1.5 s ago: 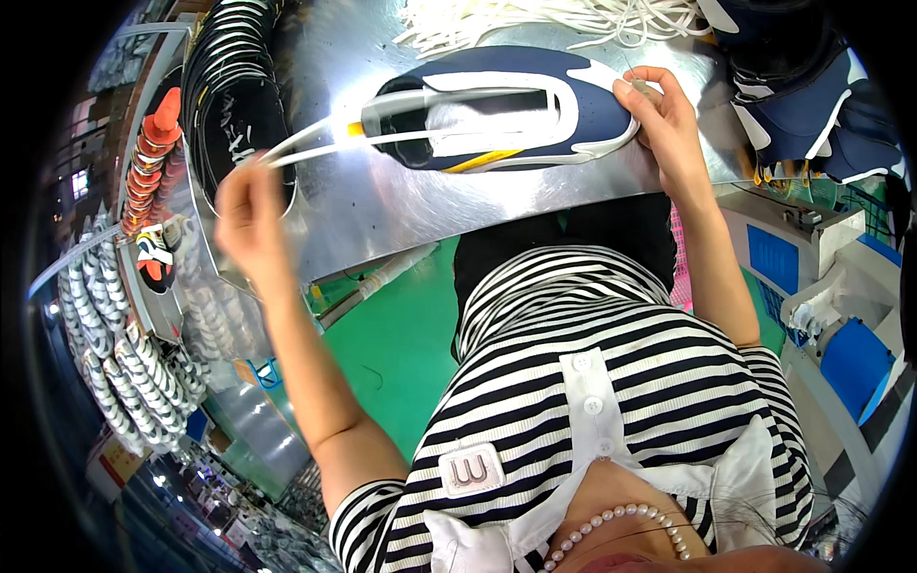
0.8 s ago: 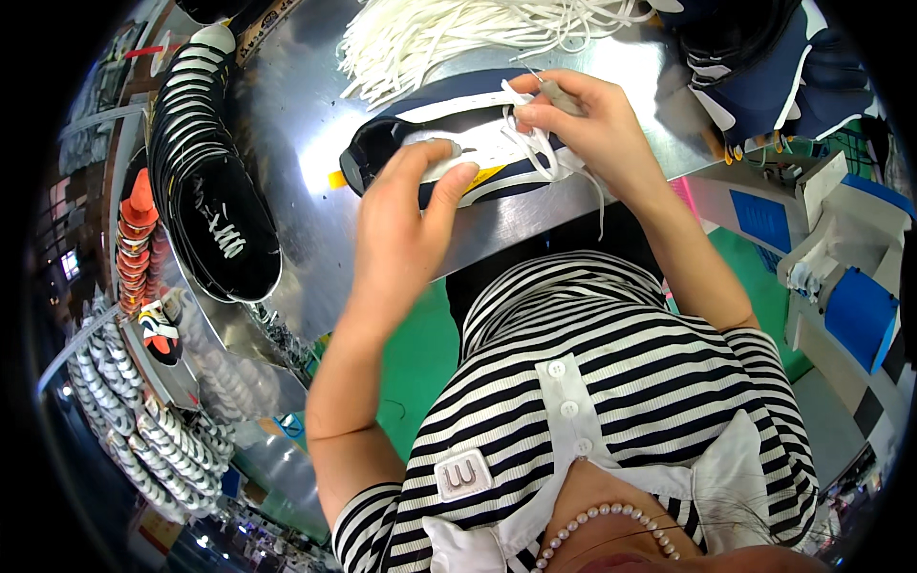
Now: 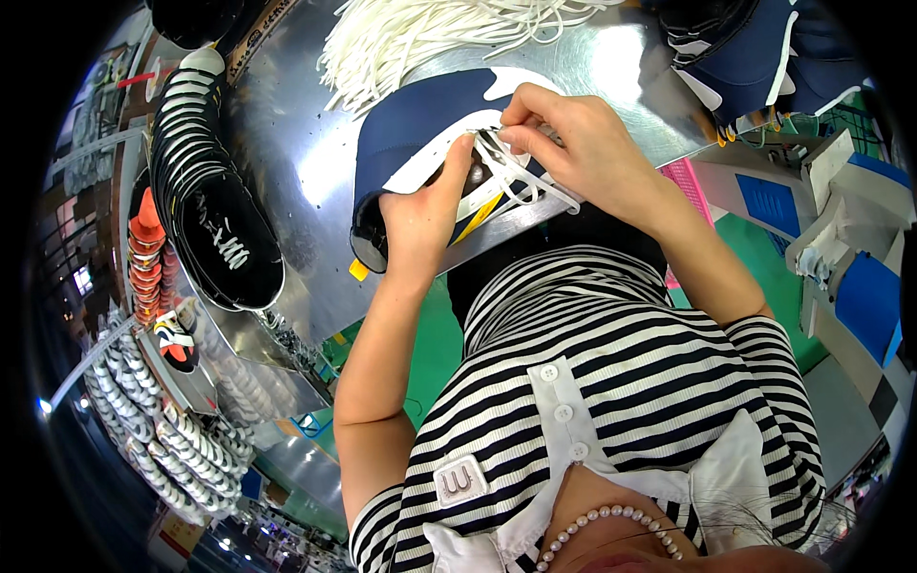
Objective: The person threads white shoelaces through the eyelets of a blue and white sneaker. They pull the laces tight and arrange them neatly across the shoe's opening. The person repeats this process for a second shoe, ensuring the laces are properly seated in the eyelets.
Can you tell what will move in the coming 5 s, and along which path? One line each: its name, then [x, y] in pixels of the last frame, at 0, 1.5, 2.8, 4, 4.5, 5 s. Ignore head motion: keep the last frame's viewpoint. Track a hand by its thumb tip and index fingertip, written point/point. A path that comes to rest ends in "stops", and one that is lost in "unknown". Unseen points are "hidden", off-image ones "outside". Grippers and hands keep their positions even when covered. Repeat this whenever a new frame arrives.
navy and white sneaker upper: [458, 155] [451, 175] [442, 182] [452, 195] [454, 191] [445, 179]
white shoelace: [513, 169] [499, 160] [482, 207] [492, 199] [493, 199] [471, 195]
small lacing awl: [537, 132] hidden [484, 177] [447, 146] [512, 165] [510, 137]
left hand: [467, 140]/[460, 133] [467, 212]/[452, 206] [482, 223]/[467, 221] [452, 192]/[408, 164] [463, 188]/[415, 164] [433, 185]/[400, 160]
right hand: [506, 135]/[515, 126] [489, 88]/[485, 73] [482, 191]/[472, 175] [442, 173]/[450, 163] [499, 170]/[502, 158] [476, 171]/[476, 155]

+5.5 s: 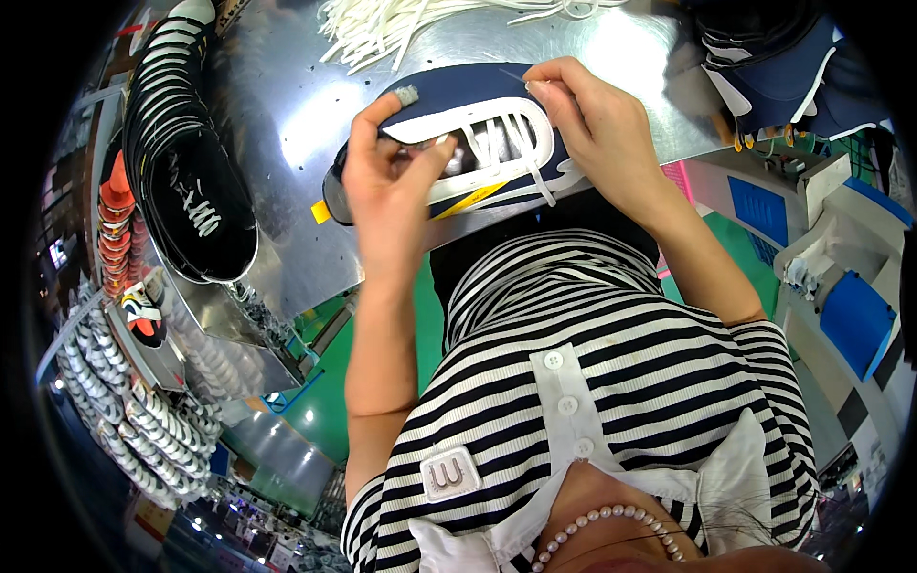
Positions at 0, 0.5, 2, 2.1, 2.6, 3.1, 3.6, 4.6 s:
navy and white sneaker upper: [461, 140] [467, 113] [451, 112] [452, 112] [461, 116] [464, 112] [464, 114] [461, 128]
white shoelace: [504, 140] [509, 108] [489, 101] [498, 109] [505, 96] [524, 94] [520, 98] [495, 125]
small lacing awl: [533, 83] [559, 146] [536, 69] [537, 66] [542, 64] [586, 124] [592, 146] [663, 102]
left hand: [444, 138]/[405, 100] [505, 156]/[481, 125] [499, 150]/[476, 118] [497, 152]/[477, 119] [507, 146]/[482, 120] [514, 131]/[477, 130] [522, 131]/[482, 131] [496, 171]/[479, 169]
right hand: [531, 92]/[534, 84] [544, 155]/[561, 142] [501, 92]/[496, 78] [503, 87]/[500, 73] [502, 70]/[508, 51] [555, 122]/[563, 94] [556, 141]/[564, 120] [605, 131]/[614, 102]

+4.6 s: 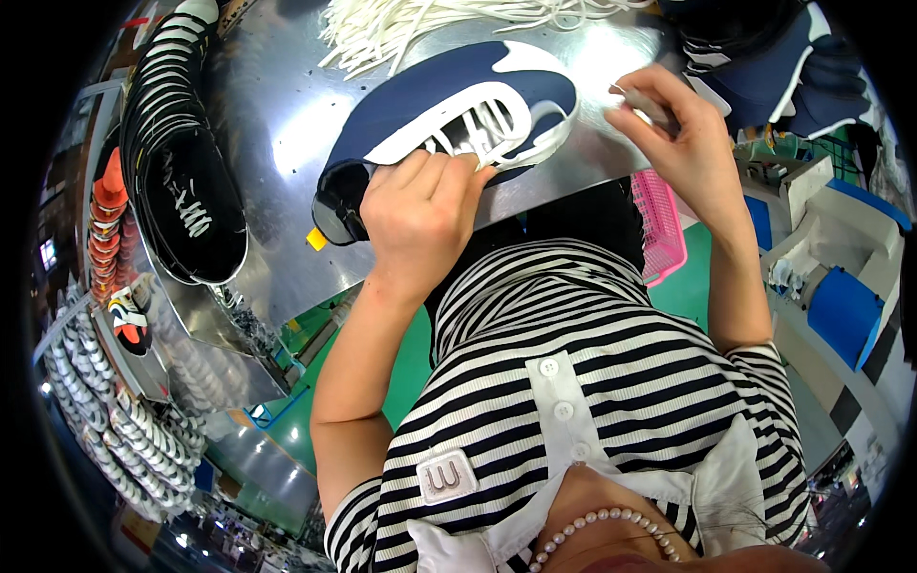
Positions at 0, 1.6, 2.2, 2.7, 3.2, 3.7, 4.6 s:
navy and white sneaker upper: [451, 132] [436, 159] [436, 158] [448, 150] [456, 150] [462, 131] [451, 146]
white shoelace: [484, 129] [483, 157] [472, 164] [489, 150] [467, 156] [465, 140] [461, 133]
small lacing awl: [645, 105] [487, 99] [503, 101] [517, 104] [492, 148] [500, 145] [514, 138]
left hand: [484, 174]/[469, 171] [458, 140]/[424, 124] [451, 156]/[432, 128] [454, 139]/[421, 106] [468, 155]/[450, 112] [433, 97]/[424, 92] [457, 186]/[441, 165]
right hand: [590, 133]/[598, 106] [460, 121]/[461, 113] [463, 134]/[476, 120] [488, 123]/[488, 94] [492, 150]/[465, 137] [486, 282]/[476, 280] [472, 149]/[483, 144]

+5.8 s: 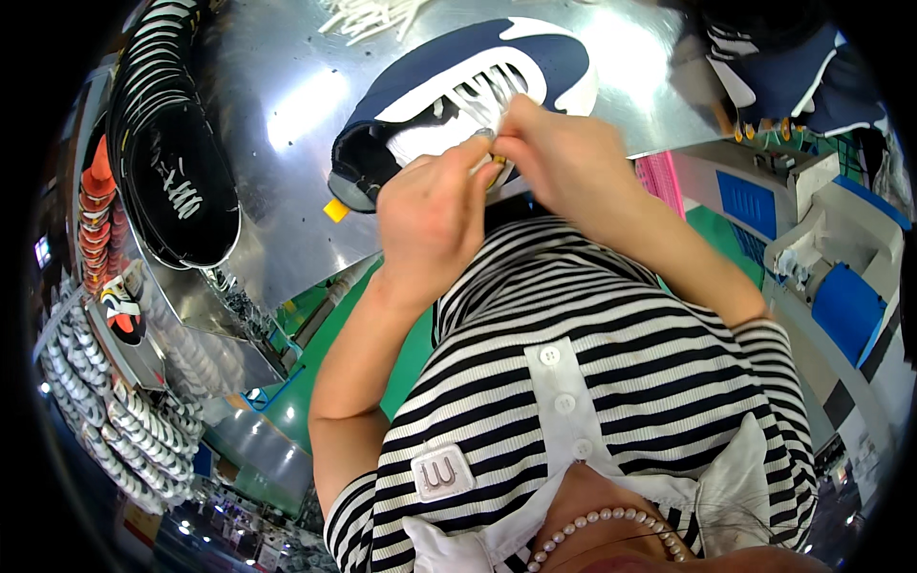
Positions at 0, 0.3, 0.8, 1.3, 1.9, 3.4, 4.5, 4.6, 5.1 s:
navy and white sneaker upper: [466, 107] [463, 119] [483, 136] [482, 137] [497, 134] [179, 193] stops
white shoelace: [487, 95] [488, 106] [512, 129] [491, 128] [497, 142] [177, 205] stops
small lacing awl: hidden hidden [540, 73] [517, 82] [518, 91] [471, 100] [455, 118] [455, 113] [582, 1]
stack of nested sneaker uppers: hidden hidden hidden hidden hidden hidden [142, 34] [201, 4] outside
left hand: [482, 160]/[475, 138] [462, 163]/[447, 138] [473, 169]/[451, 171] [449, 121]/[438, 123] [419, 195]/[407, 189] [262, 12]/outside unknown
right hand: [501, 140]/[517, 134] [569, 118]/[574, 112] [510, 90]/[514, 66] [499, 98]/[496, 87] [512, 113]/[510, 98] [453, 116]/[448, 103] [450, 134]/[442, 118] [452, 131]/[443, 115] [556, 5]/outside

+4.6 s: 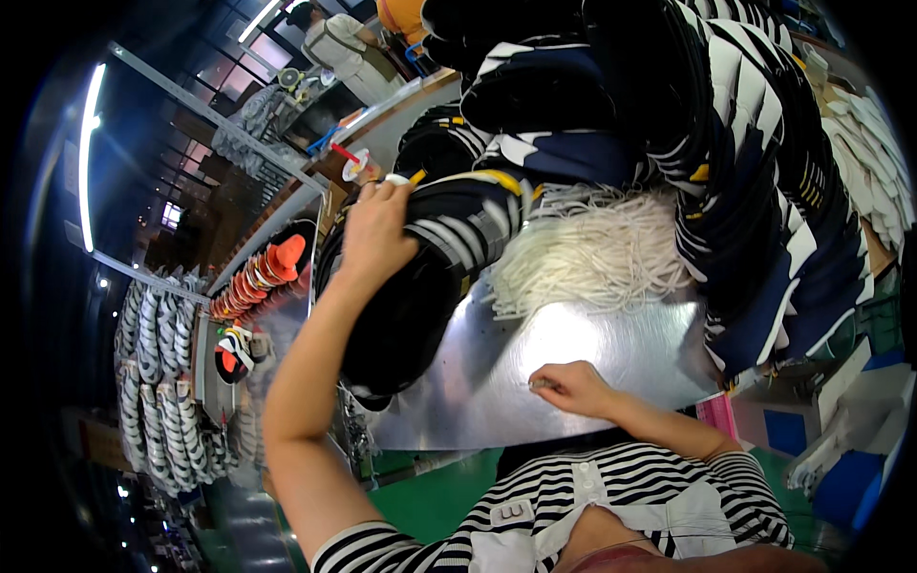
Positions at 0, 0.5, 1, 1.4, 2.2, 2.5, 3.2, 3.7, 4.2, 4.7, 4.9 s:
small lacing awl: [542, 382] [619, 318] [601, 314] [553, 301] [575, 364] [600, 349] [576, 389] [577, 389] [575, 390] [649, 397] [659, 392]
stack of nested sneaker uppers: [423, 265] [465, 265] stops
navy and white sneaker upper: hidden [455, 288] [465, 280] [440, 403] [520, 398] [528, 375] [526, 372] [528, 378] [518, 379] [500, 369] [487, 364]
white shoelace: hidden hidden hidden [482, 322] [563, 396] [576, 384] [545, 405] [557, 403] [555, 387] hidden hidden
left hand: [401, 235]/[408, 185] [439, 303]/[398, 277] [443, 330]/[428, 328] [387, 411]/[375, 404] [519, 384]/[502, 377] [539, 359]/[556, 364] [541, 374]/[543, 361] [546, 382]/[552, 378] [532, 382]/[545, 377] [514, 364]/[524, 360] [498, 357]/[508, 347]
right hand: [537, 393]/[535, 382] [605, 322]/[602, 309] [554, 304]/[549, 299] [490, 329]/[473, 302] [554, 368]/[554, 371] [575, 352]/[569, 353] [555, 391]/[563, 380] [569, 391]/[575, 385] [563, 391]/[564, 386] [631, 400]/[628, 395] [640, 391]/[642, 386]

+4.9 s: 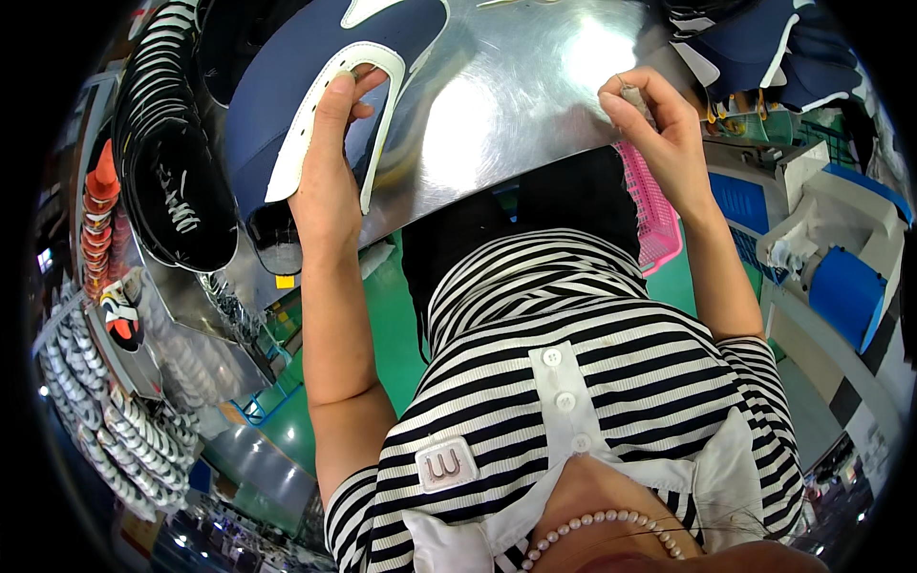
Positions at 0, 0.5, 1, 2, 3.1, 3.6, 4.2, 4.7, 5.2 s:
small lacing awl: [635, 103] [423, 5] outside [426, 94] outside [456, 126] [548, 83] outside outside
navy and white sneaker upper: [330, 103] [283, 173] [283, 148] [332, 129] [363, 114] [269, 70] [402, 94] [401, 97] [400, 104]
white shoelace: hidden hidden outside [392, 114] [464, 65] [402, 103] [511, 101] [498, 65] [442, 56]
left hand: [340, 78]/[358, 66] [284, 163]/[301, 148] [291, 126]/[307, 112] [363, 105]/[375, 85] [422, 163]/[403, 137] [306, 111]/[287, 95] [440, 130]/[429, 113] [417, 93]/[419, 85] [455, 89]/[434, 94]
right hand: [602, 100]/[602, 96] [416, 12]/[394, 1] outside [412, 103]/[417, 87] [450, 15]/[467, 13] [441, 142]/[445, 127] [504, 103]/[497, 84] [464, 3]/[446, 16] [432, 6]/[438, 6]

